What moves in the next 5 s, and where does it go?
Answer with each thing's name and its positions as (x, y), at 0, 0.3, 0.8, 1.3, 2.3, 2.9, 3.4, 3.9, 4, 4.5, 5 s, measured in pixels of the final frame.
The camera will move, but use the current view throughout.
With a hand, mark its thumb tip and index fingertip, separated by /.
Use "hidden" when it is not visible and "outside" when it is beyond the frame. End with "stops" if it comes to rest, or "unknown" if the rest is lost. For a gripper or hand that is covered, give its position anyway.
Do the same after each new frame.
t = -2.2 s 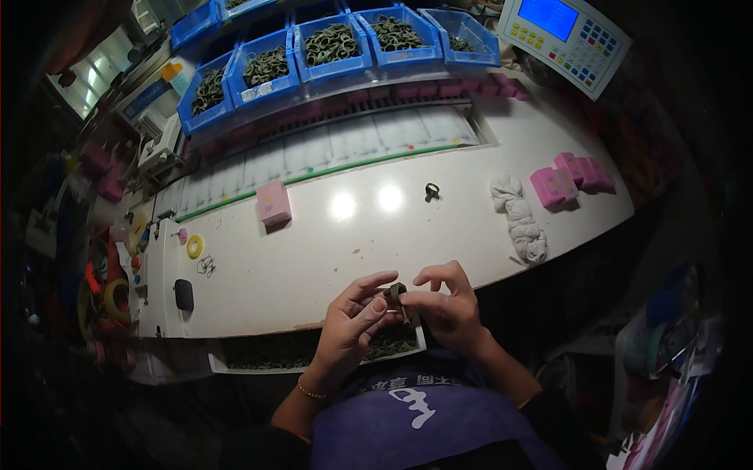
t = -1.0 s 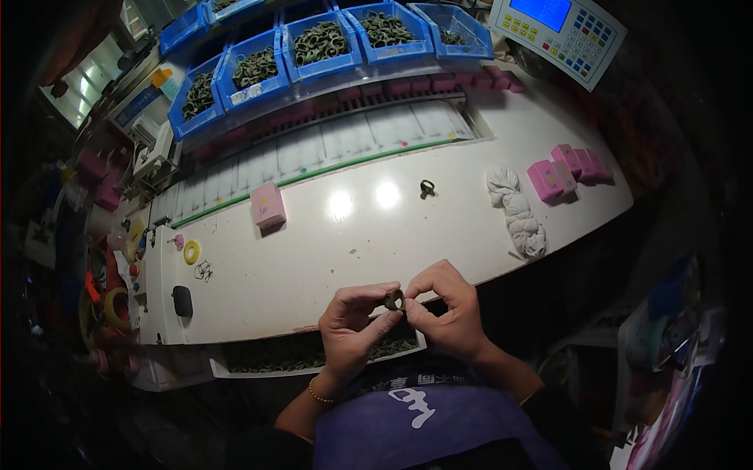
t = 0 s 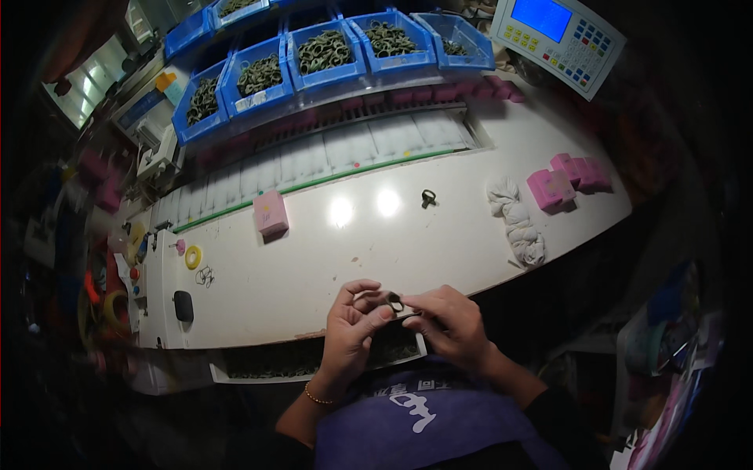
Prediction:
dark green wax ring: (395, 303) (409, 283) (458, 202) stops
pink rubber mold block: (271, 215) (271, 215) (286, 214) (385, 286) (384, 287) (390, 286) (393, 290) (392, 290) (389, 288) stops
left hand: (385, 311)/(374, 283) (389, 298)/(381, 273) (300, 215)/(278, 197) (398, 304)/(378, 268) (403, 306)/(382, 277) (405, 306)/(386, 275) (401, 310)/(387, 279) (405, 312)/(386, 276) (407, 312)/(387, 276) (407, 310)/(386, 276) (380, 306)/(374, 279)
right hand: (410, 317)/(412, 302) (416, 296)/(418, 288) (448, 234)/(454, 221) (384, 312)/(386, 259) (403, 297)/(402, 273) (405, 292)/(391, 261) (399, 270)/(386, 267) (462, 255)/(414, 275) (458, 267)/(405, 280) (413, 309)/(398, 265) (400, 331)/(394, 252)

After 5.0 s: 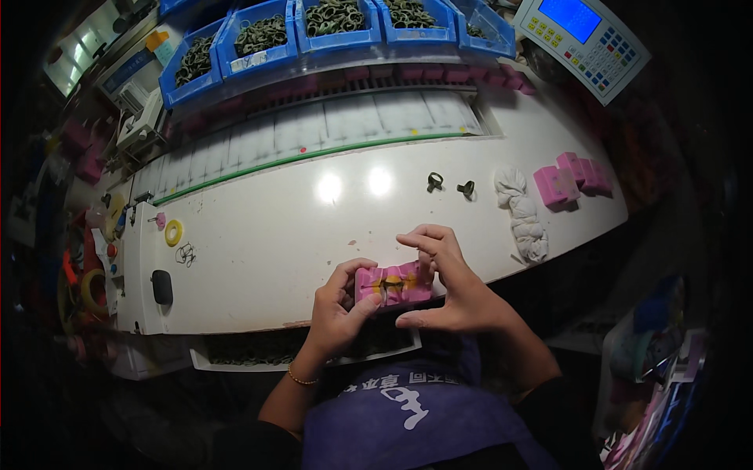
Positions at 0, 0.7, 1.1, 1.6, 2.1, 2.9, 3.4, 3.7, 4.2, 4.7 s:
dark green wax ring: (389, 286) (407, 280) (388, 215) (367, 221) stops
pink rubber mold block: (393, 286) (390, 287) (363, 290) (371, 274) (367, 281) (371, 267) (367, 279) (373, 285) (383, 266) (378, 281)
pink and yellow mold core: (394, 286) (405, 283) (388, 217) (367, 222) stops
knotted white cloth pouch: (522, 214) (522, 214) (522, 214) (522, 214) (522, 214) (384, 294) (479, 246) stops
left hand: (378, 296)/(372, 266) (383, 292)/(373, 263) (352, 285)/(337, 280) (369, 276)/(347, 244) (388, 314)/(355, 238) (391, 317)/(353, 234) (386, 297)/(365, 232) (362, 294)/(331, 258) (355, 296)/(361, 268) (364, 310)/(353, 305)
right hand: (400, 325)/(399, 239) (396, 306)/(398, 257) (379, 238)/(393, 194) (380, 233)/(374, 200) (456, 212)/(466, 174) (424, 320)/(396, 286) (396, 247)/(392, 217) (397, 281)/(378, 247) (417, 284)/(402, 262) (405, 306)/(394, 275)

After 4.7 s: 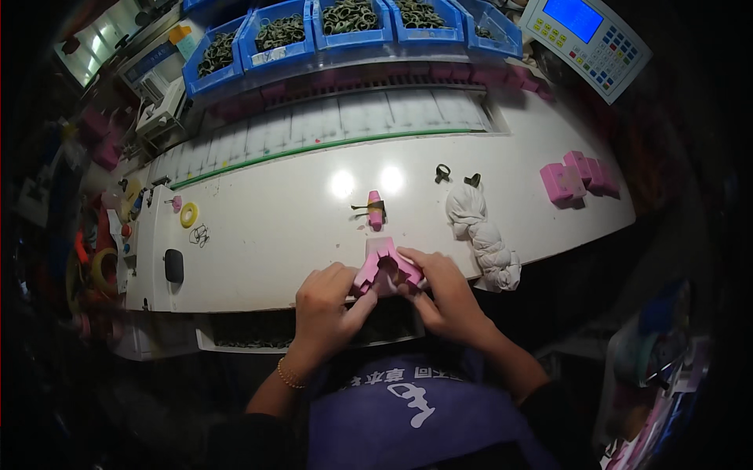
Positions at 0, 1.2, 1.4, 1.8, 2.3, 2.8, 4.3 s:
dark green wax ring: (375, 207) (375, 207) (375, 207) (375, 207) (375, 207) (375, 207) (385, 251)
pink rubber mold block: (385, 264) (358, 262) (321, 249) (327, 244) (321, 270) (327, 264) (309, 250)
pink and yellow mold core: (375, 210) (375, 210) (375, 210) (375, 210) (375, 210) (375, 210) (383, 253)
left hand: (369, 293)/(359, 286) (345, 293)/(336, 273) (317, 280)/(301, 266) (319, 276)/(311, 265) (304, 255)/(297, 247) (301, 234)/(308, 248) (386, 263)/(387, 263)
right hand: (410, 290)/(400, 258) (382, 292)/(385, 266) (366, 270)/(350, 250) (362, 261)/(347, 242) (345, 281)/(336, 279) (344, 277)/(338, 278) (391, 275)/(389, 226)

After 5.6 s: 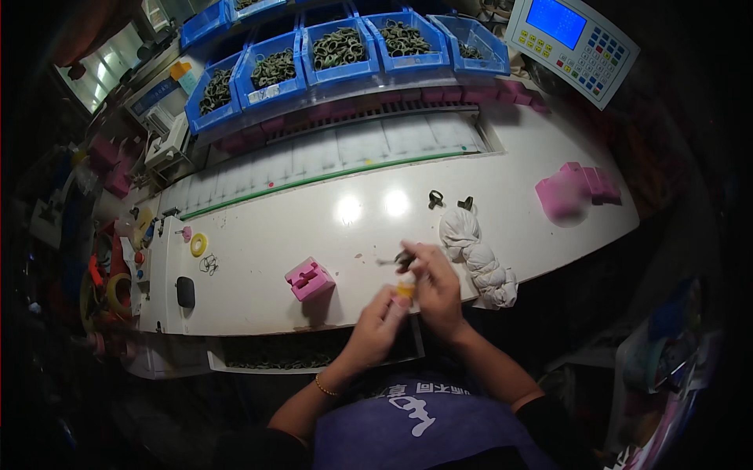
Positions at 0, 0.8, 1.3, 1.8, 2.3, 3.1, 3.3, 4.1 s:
dark green wax ring: (404, 260) (436, 222) stops
pink and yellow mold core: (405, 291) (387, 292) (396, 290) (395, 300) (401, 313) (394, 290) (404, 289) (401, 292)
knotted white cloth pouch: (479, 257) (479, 257) (479, 257) (479, 257) (479, 257) (436, 309) (433, 339) (514, 234)
left hand: (400, 295)/(407, 300) (389, 304)/(384, 287) (389, 307)/(382, 288) (393, 312)/(387, 296) (408, 334)/(403, 288) (410, 314)/(391, 268) (413, 318)/(400, 266) (411, 320)/(403, 269)
right hand: (412, 268)/(401, 245) (422, 265)/(418, 249) (413, 277)/(406, 275) (408, 288)/(405, 289) (409, 298)/(398, 279) (439, 318)/(424, 283) (438, 324)/(404, 298) (456, 295)/(429, 283)

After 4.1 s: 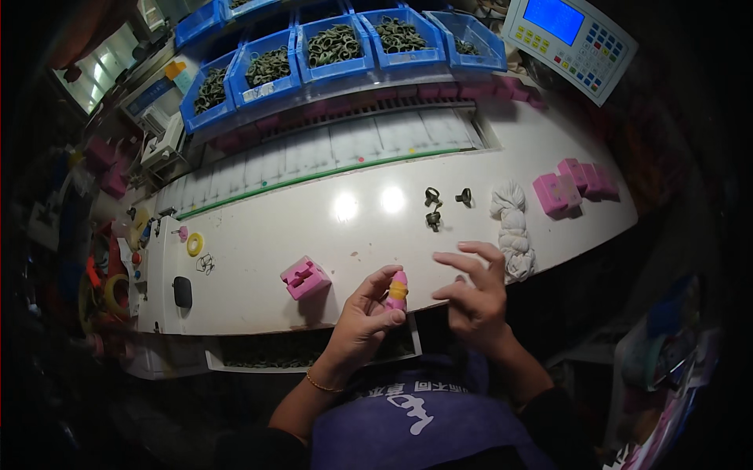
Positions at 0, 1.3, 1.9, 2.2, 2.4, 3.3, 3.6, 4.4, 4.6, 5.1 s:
pink rubber mold block: (305, 280) (305, 280) (305, 280) (305, 277) (312, 289) (314, 292) (320, 294) (349, 331) (297, 281) (270, 194)
pink and yellow mold core: (398, 290) (394, 290) (387, 290) (384, 285) (315, 284) (331, 289) hidden hidden hidden hidden
left hand: (407, 318)/(399, 266) (392, 304)/(393, 267) (396, 310)/(387, 270) (300, 267)/(287, 252) (320, 281)/(317, 272) (317, 284)/(326, 274) (341, 313)/(340, 283) (350, 347)/(370, 321) (324, 302)/(305, 275) (293, 199)/(270, 201)
right hand: (452, 292)/(425, 280) (401, 314)/(399, 262) (396, 311)/(394, 267) (382, 307)/(390, 263) (310, 319)/(309, 265) (342, 307)/(332, 270) (335, 324)/(321, 255) (359, 358)/(339, 319) (421, 256)/(427, 225) (469, 196)/(473, 198)

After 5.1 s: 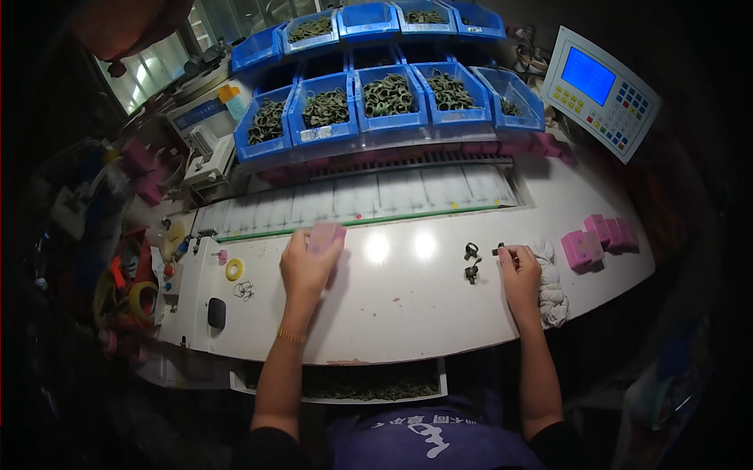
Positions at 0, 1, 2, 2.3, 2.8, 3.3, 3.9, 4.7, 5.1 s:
dark green wax ring: (499, 250) (502, 258) (502, 258) (502, 258) (502, 258) (502, 258) (500, 256) (480, 254) (451, 280)
dark green wax ring: (472, 250) (472, 250) (472, 250) (472, 250) (472, 250) (472, 250) (472, 250) (471, 251) (462, 273)
dark green wax ring: (472, 273) (470, 273) (454, 336) (450, 335) (448, 342) (439, 336) (429, 340) (430, 335) (420, 324)
pink rubber mold block: (326, 239) (254, 219) (254, 219) (254, 219) (254, 219) (254, 219) (254, 219) hidden hidden
left hand: (339, 242)/(316, 240) (383, 289)/(375, 274) (435, 345)/(435, 342) (435, 345)/(434, 341) (434, 345)/(433, 342) (425, 359)/(423, 323) (424, 354)/(429, 330) (427, 348)/(426, 326) (417, 328)/(424, 316)
right hand: (502, 252)/(505, 253) (463, 280)/(470, 269) (459, 338)/(446, 319) (455, 336)/(441, 319) (456, 340)/(439, 321) (451, 331)/(442, 306) (503, 260)/(505, 246) (470, 262)/(470, 244) (459, 272)/(457, 269)

